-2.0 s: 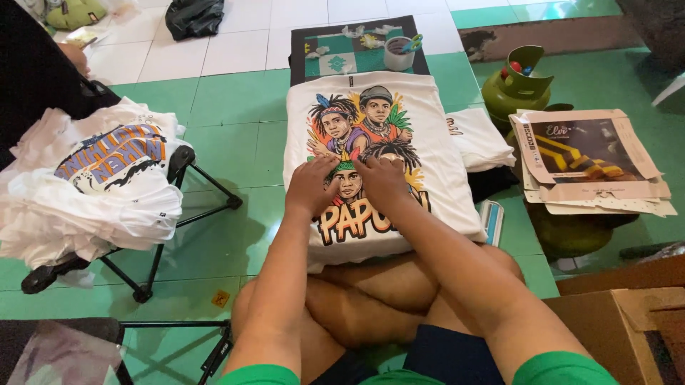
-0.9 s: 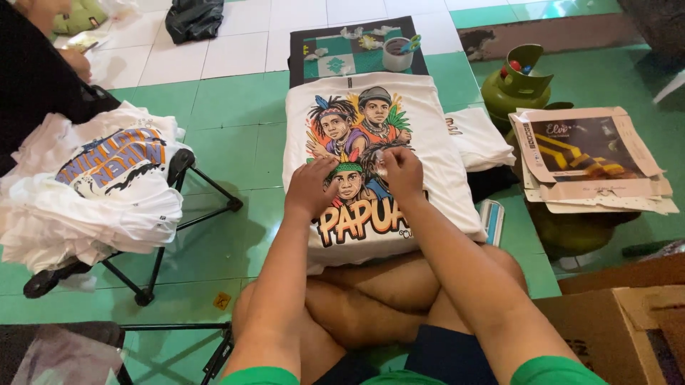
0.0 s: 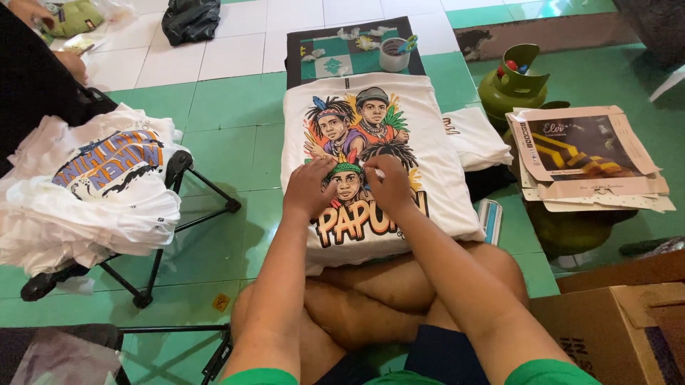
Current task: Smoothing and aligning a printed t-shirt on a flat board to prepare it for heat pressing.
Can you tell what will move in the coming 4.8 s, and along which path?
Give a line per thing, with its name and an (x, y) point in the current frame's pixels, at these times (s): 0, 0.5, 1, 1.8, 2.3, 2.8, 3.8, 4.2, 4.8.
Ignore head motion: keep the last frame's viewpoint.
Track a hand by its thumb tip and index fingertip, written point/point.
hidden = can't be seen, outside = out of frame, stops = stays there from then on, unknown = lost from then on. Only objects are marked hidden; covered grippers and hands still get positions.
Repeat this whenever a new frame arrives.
right hand: (368, 166)/(364, 165) (364, 169)/(362, 169) (355, 182)/(352, 179) (359, 176)/(352, 174) (354, 183)/(351, 182) (358, 176)/(352, 172) (355, 184)/(352, 183) (365, 173)/(353, 173) (358, 182)/(352, 180)

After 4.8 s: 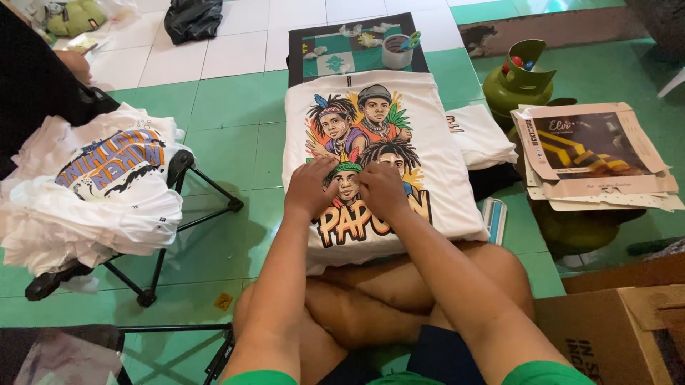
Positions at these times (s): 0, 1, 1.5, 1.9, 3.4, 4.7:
small white scrap of tape: hidden (381, 159) (384, 158) (403, 152) (364, 169) (375, 165)
left hand: (337, 182)/(338, 163) (334, 185)/(336, 164) (337, 185)/(337, 170) (317, 188)/(315, 169) stops
right hand: (360, 182)/(354, 180) (388, 159)/(382, 154) (389, 162)/(384, 156) (408, 157)/(405, 152) (371, 170)/(368, 165) (377, 164)/(372, 160)

